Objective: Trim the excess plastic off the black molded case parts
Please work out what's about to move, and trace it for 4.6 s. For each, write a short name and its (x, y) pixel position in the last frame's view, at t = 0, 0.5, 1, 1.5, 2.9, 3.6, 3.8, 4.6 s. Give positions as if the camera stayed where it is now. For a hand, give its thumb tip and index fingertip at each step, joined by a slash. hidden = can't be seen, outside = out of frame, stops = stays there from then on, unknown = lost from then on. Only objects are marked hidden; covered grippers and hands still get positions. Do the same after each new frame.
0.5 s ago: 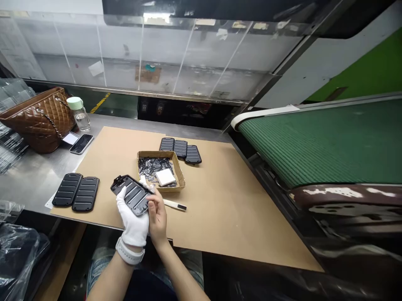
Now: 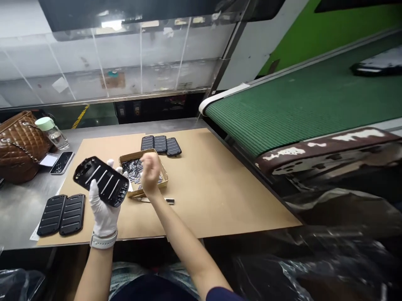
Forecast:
black ribbed molded case: (102, 181) (107, 209) (114, 213) (129, 223) (123, 225) (122, 226) (123, 226) (85, 235)
silver utility knife: (155, 201) (155, 201) (166, 205) (165, 221) (128, 218) (126, 221) (127, 222) (159, 208)
left hand: (94, 179)/(105, 165) (86, 204)/(104, 189) (98, 208)/(111, 190) (114, 210)/(127, 196) (109, 217)/(123, 208) (107, 222)/(124, 209) (107, 223)/(125, 211) (87, 212)/(94, 209)
right hand: (143, 157)/(135, 161) (156, 214)/(154, 210) (166, 207)/(163, 206) (164, 227)/(161, 208) (131, 221)/(121, 209) (125, 223)/(118, 202) (126, 222)/(118, 202) (141, 192)/(139, 188)

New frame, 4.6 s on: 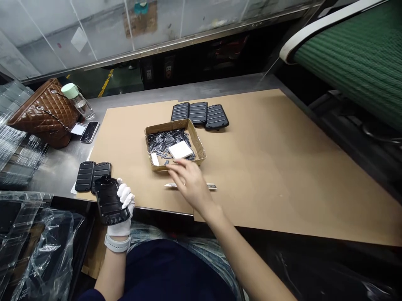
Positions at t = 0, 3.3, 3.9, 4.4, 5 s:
black ribbed molded case: (111, 201) hidden (119, 201) (129, 206) (129, 194)
silver utility knife: (190, 186) (190, 186) (191, 188) (153, 197) (196, 182)
white square block: (180, 150) (161, 142) (163, 149) stops
right hand: (170, 167)/(167, 163) (155, 142)/(155, 130) (180, 190)/(180, 188) (149, 198)/(145, 176) (165, 195)/(162, 181)

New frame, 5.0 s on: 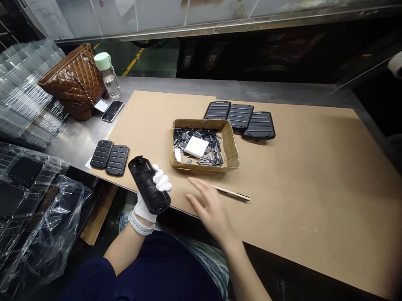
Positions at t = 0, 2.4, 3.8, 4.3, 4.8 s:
black ribbed molded case: (149, 185) (164, 177) (165, 174) (166, 175) (166, 180)
silver utility knife: (227, 192) (177, 199) (170, 191) (173, 190) (194, 171)
left hand: (150, 168)/(153, 171) (163, 178)/(159, 168) (158, 173)/(161, 170) (162, 175)/(164, 170) (164, 178)/(163, 170)
right hand: (185, 195)/(184, 180) (173, 200)/(172, 183) (169, 195)/(166, 185) (173, 193)/(171, 183) (182, 178)/(185, 162)

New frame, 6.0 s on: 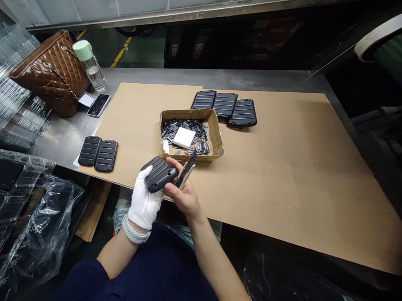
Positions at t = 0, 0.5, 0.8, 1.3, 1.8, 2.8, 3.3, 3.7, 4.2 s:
black ribbed molded case: (159, 174) (150, 171) (150, 171) (150, 171) (148, 170) (149, 165) (133, 154) (133, 152) (130, 155)
silver utility knife: (186, 171) (170, 170) (168, 186) (170, 173) (176, 173) (183, 178) stops
left hand: (167, 176)/(159, 164) (151, 169)/(147, 161) unknown
right hand: (170, 182)/(162, 157) (170, 179)/(170, 171) (162, 183)/(161, 177) (164, 178)/(164, 175) (174, 172)/(171, 169) (161, 173)/(154, 164) (132, 166)/(127, 156) (136, 187)/(126, 183) (211, 180)/(201, 174)

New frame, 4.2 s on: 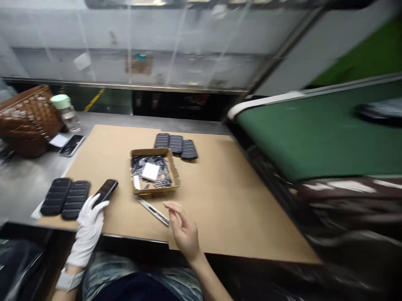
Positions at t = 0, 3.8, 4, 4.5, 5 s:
black ribbed molded case: (104, 193) (95, 189) stops
black ribbed molded case: (383, 111) (120, 223) (123, 226) (125, 226) (126, 228)
silver utility knife: (153, 210) hidden (131, 218) (128, 225) (129, 227)
left hand: (104, 209)/(108, 203) (102, 207)/(118, 196) (109, 212)/(120, 205) (113, 216)/(125, 209) (117, 215)/(127, 211)

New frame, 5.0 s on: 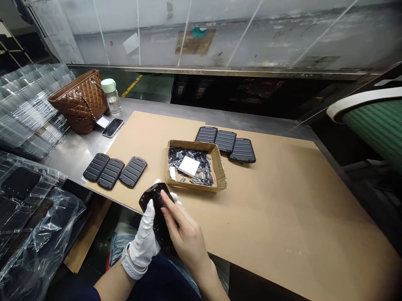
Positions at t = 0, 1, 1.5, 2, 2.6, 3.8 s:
black ribbed molded case: (158, 215) (160, 213) (160, 215) (160, 216) (150, 199) (148, 196)
silver utility knife: (171, 216) (199, 206) (162, 206) (184, 203) (203, 199) (166, 200)
left hand: (153, 201)/(165, 199) (157, 203)/(160, 189) unknown
right hand: (165, 210)/(158, 191) (178, 194)/(179, 196) (164, 212)/(156, 188) (174, 207)/(163, 188) (199, 201)/(197, 189) (169, 216)/(165, 198)

